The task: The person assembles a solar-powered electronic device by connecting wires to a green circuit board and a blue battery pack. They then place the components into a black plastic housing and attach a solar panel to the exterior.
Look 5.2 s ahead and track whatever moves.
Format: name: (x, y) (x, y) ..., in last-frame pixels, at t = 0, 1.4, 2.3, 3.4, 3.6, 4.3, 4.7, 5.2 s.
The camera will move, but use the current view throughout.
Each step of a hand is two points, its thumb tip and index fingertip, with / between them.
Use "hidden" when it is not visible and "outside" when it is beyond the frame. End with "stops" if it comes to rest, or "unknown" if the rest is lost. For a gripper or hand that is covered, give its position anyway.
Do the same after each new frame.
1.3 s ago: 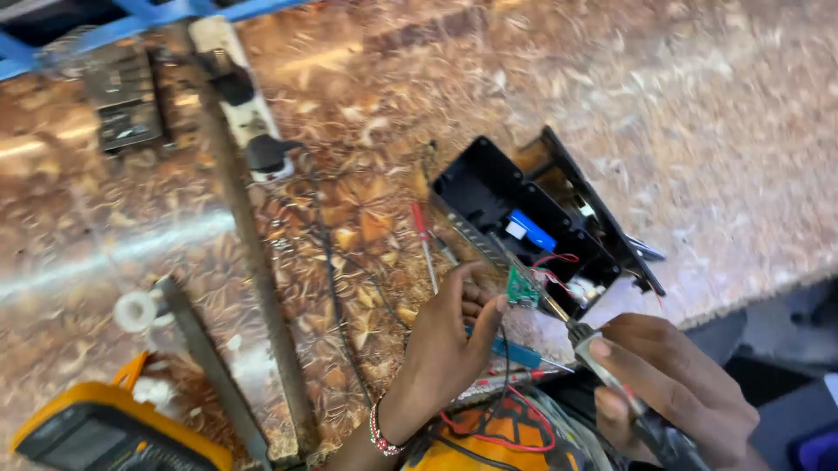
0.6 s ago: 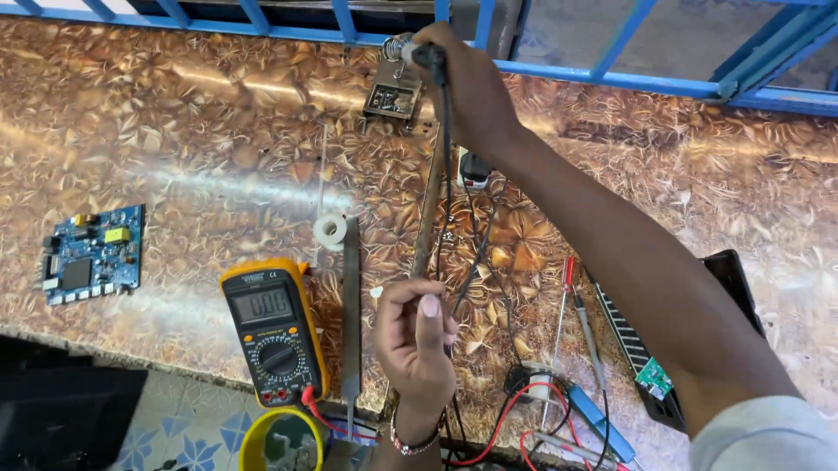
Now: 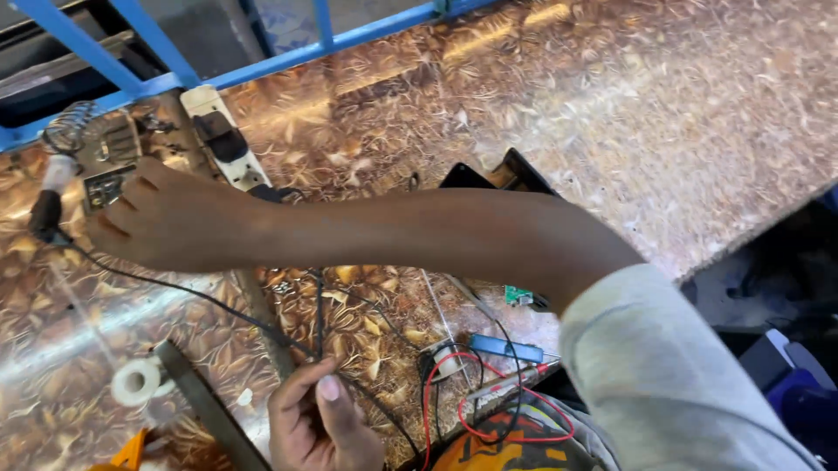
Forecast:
black USB charging cable: (386, 321) (386, 321) (463, 429) (539, 405) (540, 392) (544, 376) stops
left hand: (327, 385)/(329, 364) (446, 395)/(427, 401) (434, 376)/(421, 377) (545, 286)/(523, 311) (546, 276)/(539, 300) (539, 269)/(544, 299) (539, 267)/(545, 294) (538, 268)/(545, 290)
right hand: (126, 234)/(95, 217) (557, 363)/(554, 374) (555, 443)/(526, 424) (561, 341)/(561, 330) (558, 329)/(557, 328) (552, 320)/(556, 319) stops

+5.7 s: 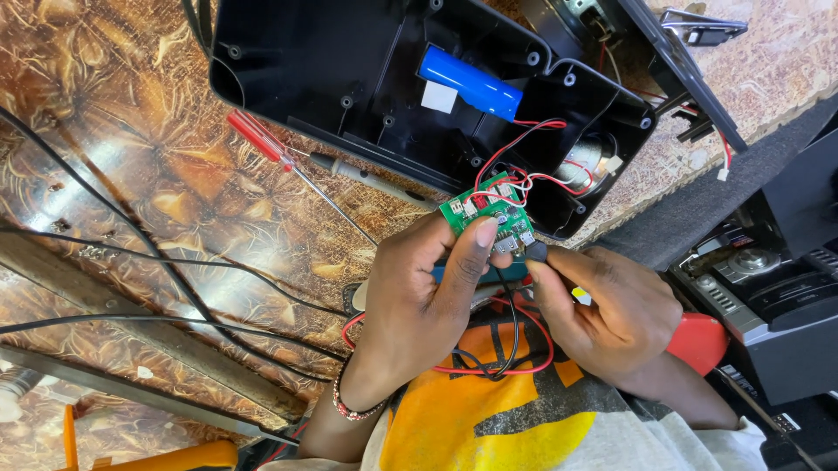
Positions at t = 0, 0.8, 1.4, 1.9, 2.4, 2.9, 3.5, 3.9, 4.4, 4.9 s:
small green circuit board: (488, 216) (487, 220) (492, 227) (547, 217) (504, 241) (492, 237) (487, 249) (492, 245) (490, 245) (498, 247)
black USB charging cable: (515, 317) (515, 317) (513, 322) (508, 331) (509, 333) (504, 351) (487, 354) (486, 348) stops
left hand: (486, 231)/(511, 230) (485, 235)/(509, 218) (492, 243)/(512, 246) (499, 262)/(515, 254) (487, 265)/(521, 215) (498, 270)/(513, 234) (498, 284)/(505, 243) (500, 282)/(500, 230) (501, 280)/(498, 234) (506, 287)/(498, 233)
right hand: (532, 256)/(544, 253) (526, 260)/(544, 248) (530, 263)/(553, 259) (550, 275)/(530, 284) (510, 276)/(527, 282) (515, 288)/(517, 285) (508, 282)/(524, 280) (506, 282)/(527, 277) (508, 282)/(527, 277) (536, 296)/(542, 268)

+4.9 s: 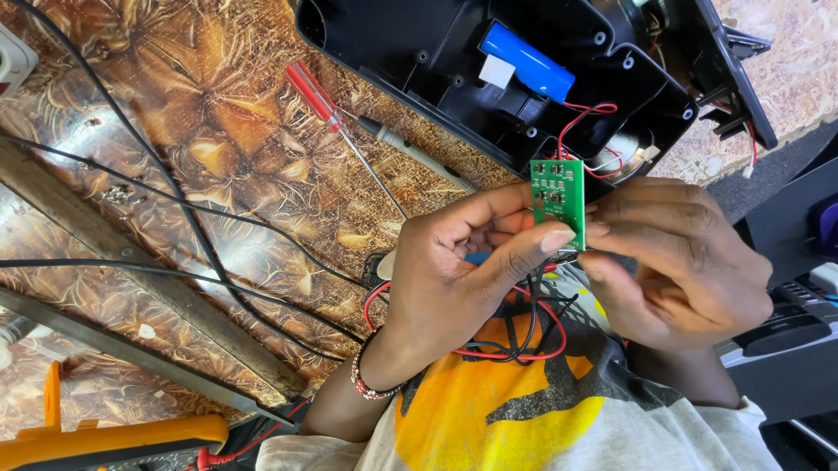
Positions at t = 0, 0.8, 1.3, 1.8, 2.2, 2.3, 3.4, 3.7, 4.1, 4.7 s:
small green circuit board: (558, 203) (559, 202) (566, 194) (565, 192) (565, 192) (565, 192) (565, 192) (562, 193) (527, 204) (494, 184)
black USB charging cable: (532, 304) (536, 300) (531, 301) (530, 299) (530, 298) (530, 298) (533, 297) (534, 297) (537, 323) (550, 280)
left hand: (560, 244)/(549, 198) (531, 216)/(543, 183) (537, 222)/(540, 203) (538, 224)/(538, 211) (537, 222)/(536, 210) (537, 221)/(537, 209) (538, 222)/(537, 209) (537, 220)/(538, 209) (580, 279)/(492, 147) (469, 204)/(490, 173)
right hand: (589, 253)/(594, 229) (579, 242)/(586, 220) (595, 234)/(617, 209) (597, 232)/(621, 209) (594, 231)/(617, 207) (593, 232)/(618, 207) (593, 229)/(618, 210) (601, 242)/(613, 211) (550, 273)/(543, 222) (664, 154)/(657, 138)

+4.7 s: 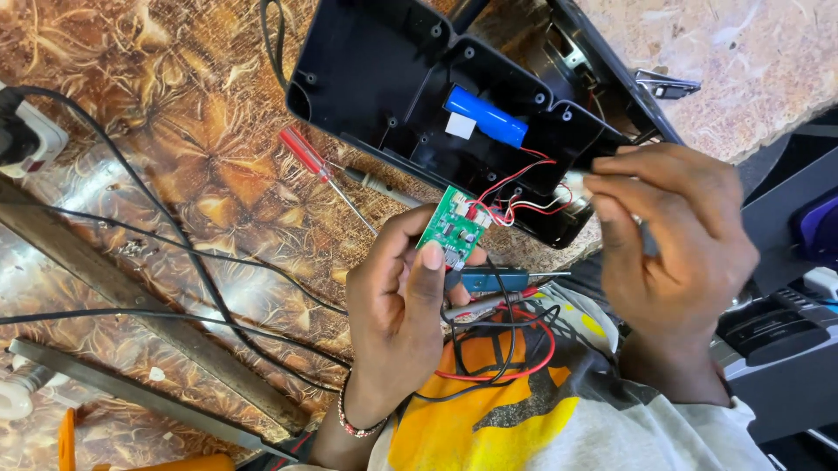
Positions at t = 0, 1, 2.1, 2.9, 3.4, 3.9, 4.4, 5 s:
small green circuit board: (456, 228) (488, 235) (490, 234) (483, 231) (467, 212) (454, 197) (507, 208) (510, 218)
black USB charging cable: (508, 307) (548, 317) (562, 336) (564, 337) (558, 331) (551, 326) (544, 319) (546, 329)
red and white speaker wire with white plug: (671, 184) (671, 184) (628, 167) (687, 161) (744, 156) (699, 140) (649, 123) (641, 122)
left hand: (432, 248)/(455, 217) (474, 259)/(480, 215) (477, 258)/(489, 224) (465, 250)/(483, 227) unknown
right hand: (595, 195)/(593, 180) (628, 238)/(617, 217) (583, 218)/(565, 191) (636, 231)/(621, 202) (672, 216)/(739, 199) (605, 276)/(596, 224) (565, 208)/(563, 171) (577, 231)/(563, 169)

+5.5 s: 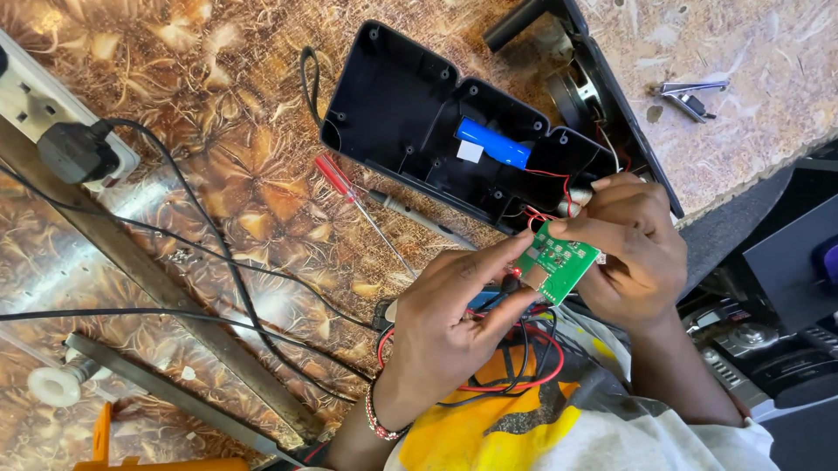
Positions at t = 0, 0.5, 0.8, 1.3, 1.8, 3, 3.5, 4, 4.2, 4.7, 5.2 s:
small green circuit board: (557, 263) (543, 250) (500, 218) (500, 212) (499, 213) (502, 212) (488, 206) (521, 226) (525, 225) (526, 225) (532, 230)
black USB charging cable: (525, 340) (523, 336) (522, 327) (524, 324) (523, 324) (524, 324) (524, 317) (526, 334) (529, 335) (533, 334) (530, 344)
red and white speaker wire with white plug: (611, 153) (614, 152) (613, 151) (615, 148) (615, 149) (615, 149) (592, 177) (569, 205) (558, 207) (558, 206) (621, 163)
left hand: (534, 294)/(524, 237) (513, 281)/(515, 236) (489, 253)/(518, 254) (483, 243)/(520, 253) (482, 244)/(519, 253) (485, 244)/(507, 250) (484, 244)/(494, 241) (504, 252)/(500, 208) (507, 252)/(508, 210) (510, 254)/(512, 215) (516, 261)/(521, 222)
right hand: (562, 231)/(559, 225) (541, 230)/(549, 209) (525, 234)/(540, 191) (529, 228)/(537, 188) (528, 228)/(537, 188) (527, 229)/(539, 190) (584, 216)/(609, 166) (566, 203)/(569, 196) (563, 202)/(567, 196) (565, 202)/(563, 196) (548, 218)/(565, 207)

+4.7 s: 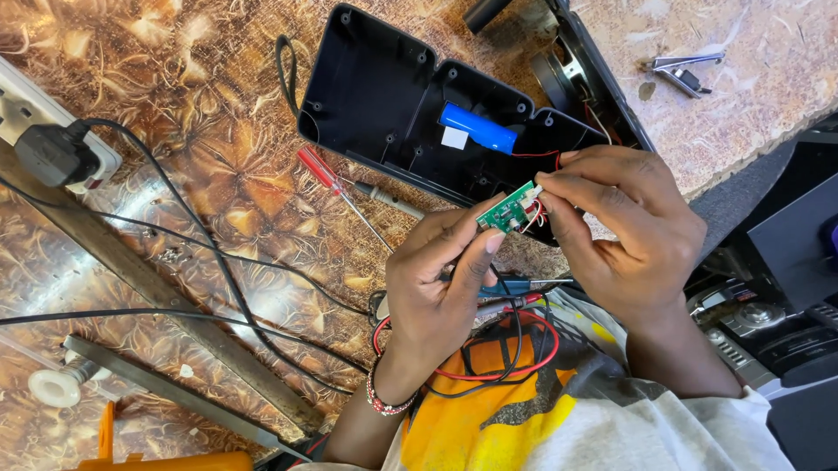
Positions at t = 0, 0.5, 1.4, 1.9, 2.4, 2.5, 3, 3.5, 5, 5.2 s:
small green circuit board: (508, 209) (514, 214) (504, 209) (502, 213) (502, 209) (502, 210) (534, 225) (535, 226) (585, 223) (585, 231)
red and white speaker wire with white plug: (540, 188) (602, 140) (600, 130) (599, 130) (596, 129) (596, 128) (597, 133) (595, 135) (671, 156) (674, 158)
left hand: (492, 240)/(494, 199) (498, 247)/(503, 207) (475, 237)/(479, 196) (470, 237)/(474, 201) (477, 238)/(483, 202) (481, 243)/(485, 208) (516, 276)/(496, 208) (518, 272)/(503, 211) unknown
right hand: (546, 184)/(544, 177) (530, 200)/(546, 189) (530, 205)/(531, 164) (525, 209)/(523, 166) (520, 207)/(527, 167) (520, 207)/(527, 170) (553, 215)/(569, 203) (552, 219)/(570, 201) (586, 225)/(594, 186) (590, 226)/(595, 190)

